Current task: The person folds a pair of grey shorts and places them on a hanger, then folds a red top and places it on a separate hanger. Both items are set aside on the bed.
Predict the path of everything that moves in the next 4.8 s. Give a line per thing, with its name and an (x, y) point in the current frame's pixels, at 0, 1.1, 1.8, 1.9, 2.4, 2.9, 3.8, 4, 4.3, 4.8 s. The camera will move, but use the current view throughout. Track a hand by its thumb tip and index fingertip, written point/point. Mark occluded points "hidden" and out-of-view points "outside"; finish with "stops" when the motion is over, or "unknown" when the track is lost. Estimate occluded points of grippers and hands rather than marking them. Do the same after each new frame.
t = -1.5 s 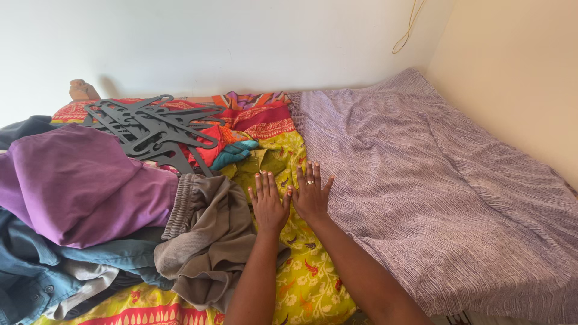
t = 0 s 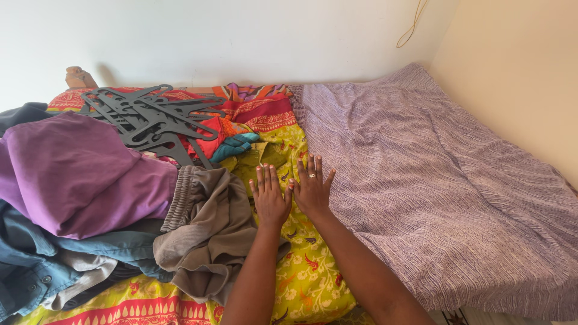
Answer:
grey shorts: (206, 230) (206, 230) (206, 230) (206, 230) (206, 230) (221, 234) (335, 228) (352, 234) (332, 107) (302, 199)
black plastic hanger: (158, 120) (158, 120) (171, 127) (179, 128) (322, 159) (431, 199) (497, 240) stops
left hand: (290, 184)/(270, 166) (229, 154)/(221, 131) (202, 122)/(195, 133) (204, 122)/(197, 130) (312, 221)/(307, 195) (190, 211)/(176, 194) (294, 227)/(293, 192) (279, 204)/(280, 188) (230, 32)/(237, 8) (256, 260)/(261, 245)
right hand: (292, 179)/(300, 160) (283, 206)/(290, 180) (284, 201)/(295, 178) (285, 197)/(294, 177) (331, 165)/(332, 163) (445, 200)/(442, 198) (447, 130)/(417, 113) (412, 131)/(398, 120) (491, 28)/(472, 5) (375, 251)/(366, 235)

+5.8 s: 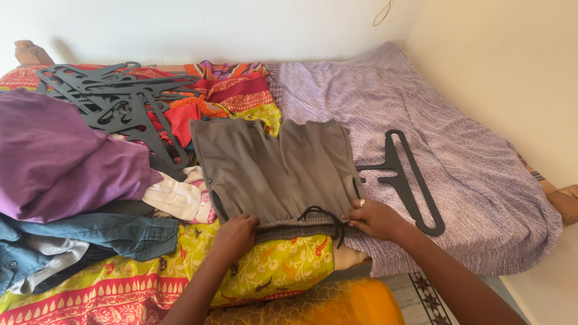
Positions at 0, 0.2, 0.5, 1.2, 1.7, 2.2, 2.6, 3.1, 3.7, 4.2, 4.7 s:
grey shorts: (278, 179) (278, 180) (278, 178) (277, 181) (292, 159) (288, 173) (282, 173) (281, 150) (288, 188) (304, 200) (301, 200)
left hand: (255, 236)/(257, 224) (247, 244)/(252, 233) (251, 243)/(252, 233) (255, 217)/(252, 215) (232, 106)/(230, 101) (261, 112)/(254, 95) (285, 125)/(253, 9) (258, 58)/(251, 5) (292, 253)/(297, 227) (262, 170)/(252, 176) (261, 163)/(250, 158)
right hand: (350, 225)/(346, 219) (353, 245)/(348, 230) (356, 227)/(350, 217) (335, 205)/(335, 192) (349, 122)/(339, 106) (303, 103)/(305, 96) (327, 131)/(317, 42) (307, 77)/(300, 26) (326, 247)/(324, 224) (318, 157)/(326, 149) (314, 147)/(321, 143)

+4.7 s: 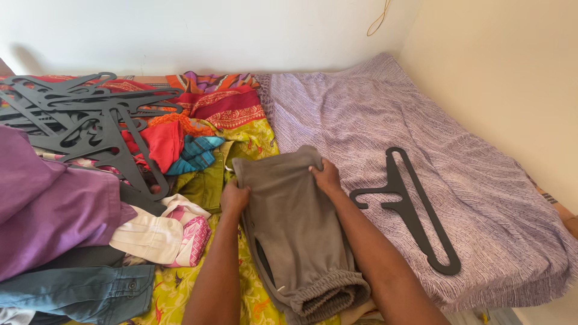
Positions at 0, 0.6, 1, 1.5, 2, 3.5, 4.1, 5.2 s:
grey shorts: (296, 230) (294, 226) (296, 233) (295, 235) (291, 218) (299, 240) (299, 242) (298, 247)
black plastic hanger: (414, 206) (414, 206) (414, 206) (414, 206) (414, 206) (289, 154) (279, 173) (273, 189)
left hand: (250, 186)/(237, 180) (246, 197)/(244, 184) (254, 205)/(236, 182) (280, 222)/(263, 200) (271, 214)/(254, 194) (265, 171)/(268, 166) (248, 169)/(254, 166) (252, 170)/(271, 180)
right hand: (308, 167)/(315, 162) (313, 177)/(326, 159) (321, 179)/(331, 161) (285, 209)/(291, 184) (296, 250)/(289, 228) (316, 169)/(314, 161) (308, 187)/(297, 172) (299, 181)/(301, 170)

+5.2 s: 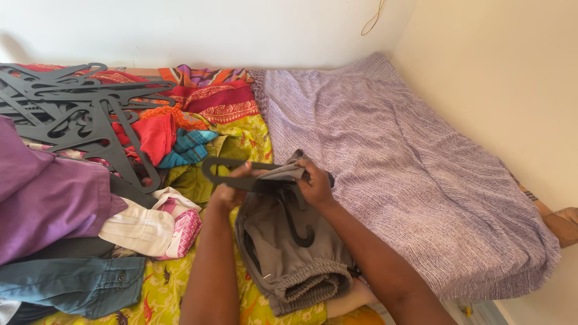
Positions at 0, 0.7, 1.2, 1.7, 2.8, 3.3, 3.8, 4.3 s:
grey shorts: (291, 239) (299, 245) (298, 243) (300, 246) (264, 227) (270, 179) (265, 172) (272, 209)
black plastic hanger: (269, 181) (275, 195) (278, 197) (279, 209) (268, 214) (297, 136) (297, 140) (297, 157)
left hand: (248, 162)/(265, 173) (278, 196)/(260, 189) (280, 202)/(294, 194) (295, 201)/(309, 196) (223, 181)/(202, 159) (234, 156)/(223, 160) (216, 143)/(199, 143) (221, 164)/(224, 162)
right hand: (294, 174)/(296, 163) (281, 213)/(264, 210) (322, 166)/(338, 161) (328, 164)/(333, 164) (297, 210)/(290, 201) (327, 145)/(332, 153) (322, 155)/(327, 158) (326, 151)/(339, 150)

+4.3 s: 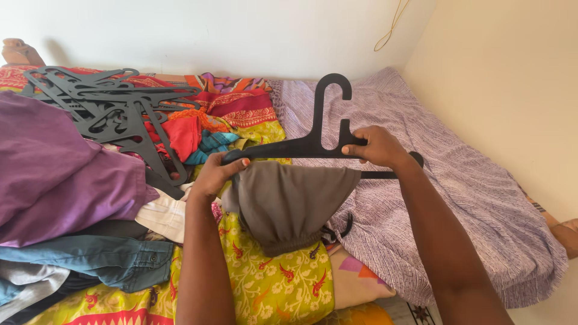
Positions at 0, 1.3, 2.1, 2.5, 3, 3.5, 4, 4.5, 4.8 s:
grey shorts: (289, 203) (317, 159) (316, 160) (309, 198) (294, 151) (283, 189) (292, 149) (396, 151) (418, 180)
black plastic hanger: (318, 150) (295, 107) (307, 114) (325, 151) (331, 123) (304, 160) (320, 114) (425, 101) (465, 120)
left hand: (244, 159)/(246, 159) (224, 146)/(235, 148) (238, 147)/(250, 149) (246, 149)/(257, 157) (274, 155)/(265, 146) (247, 141)/(238, 150) (328, 195)/(316, 156) (326, 153)/(280, 116) (376, 153)/(344, 109)
right hand: (341, 151)/(353, 150) (359, 131)/(353, 135) (268, 176)/(272, 168) (354, 161)/(366, 153) (351, 144)/(352, 145) (326, 172)/(328, 175) (346, 132)/(344, 136) (468, 113)/(472, 122) (501, 137)/(509, 146)

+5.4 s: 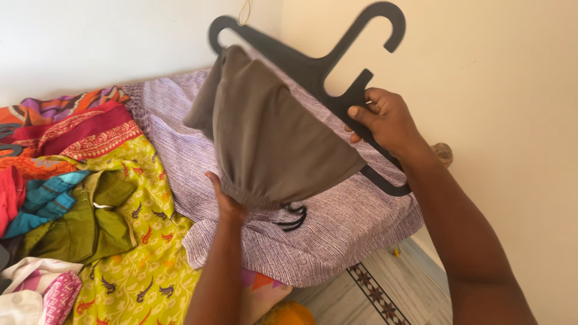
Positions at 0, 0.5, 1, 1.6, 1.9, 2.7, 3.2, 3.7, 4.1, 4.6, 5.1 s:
grey shorts: (271, 135) (290, 128) (338, 134) (349, 169) (328, 174) (261, 170) (109, 178) (102, 193) (126, 222) (138, 233) (110, 228)
black plastic hanger: (321, 86) (334, 118) (370, 150) (337, 135) (313, 119) (290, 124) (128, 133) (128, 145) (130, 170) (112, 187) (74, 179)
left hand: (215, 166)/(224, 171) (266, 168)/(271, 176) (306, 191)/(315, 167) (251, 160)/(255, 153) (235, 141)/(230, 138) (185, 113)/(185, 122) (184, 177)/(175, 181) (167, 219)/(157, 196) (12, 214)/outside (15, 218)/(51, 210) outside
right hand: (350, 108)/(347, 107) (340, 125)/(334, 123) (347, 159)/(351, 153) (391, 139)/(397, 115) (380, 117)/(378, 107) (346, 145)/(351, 150) (193, 159)/(205, 158) (184, 172)/(194, 172) (198, 171)/(204, 167) (200, 152)/(209, 153) (165, 180)/(174, 184)

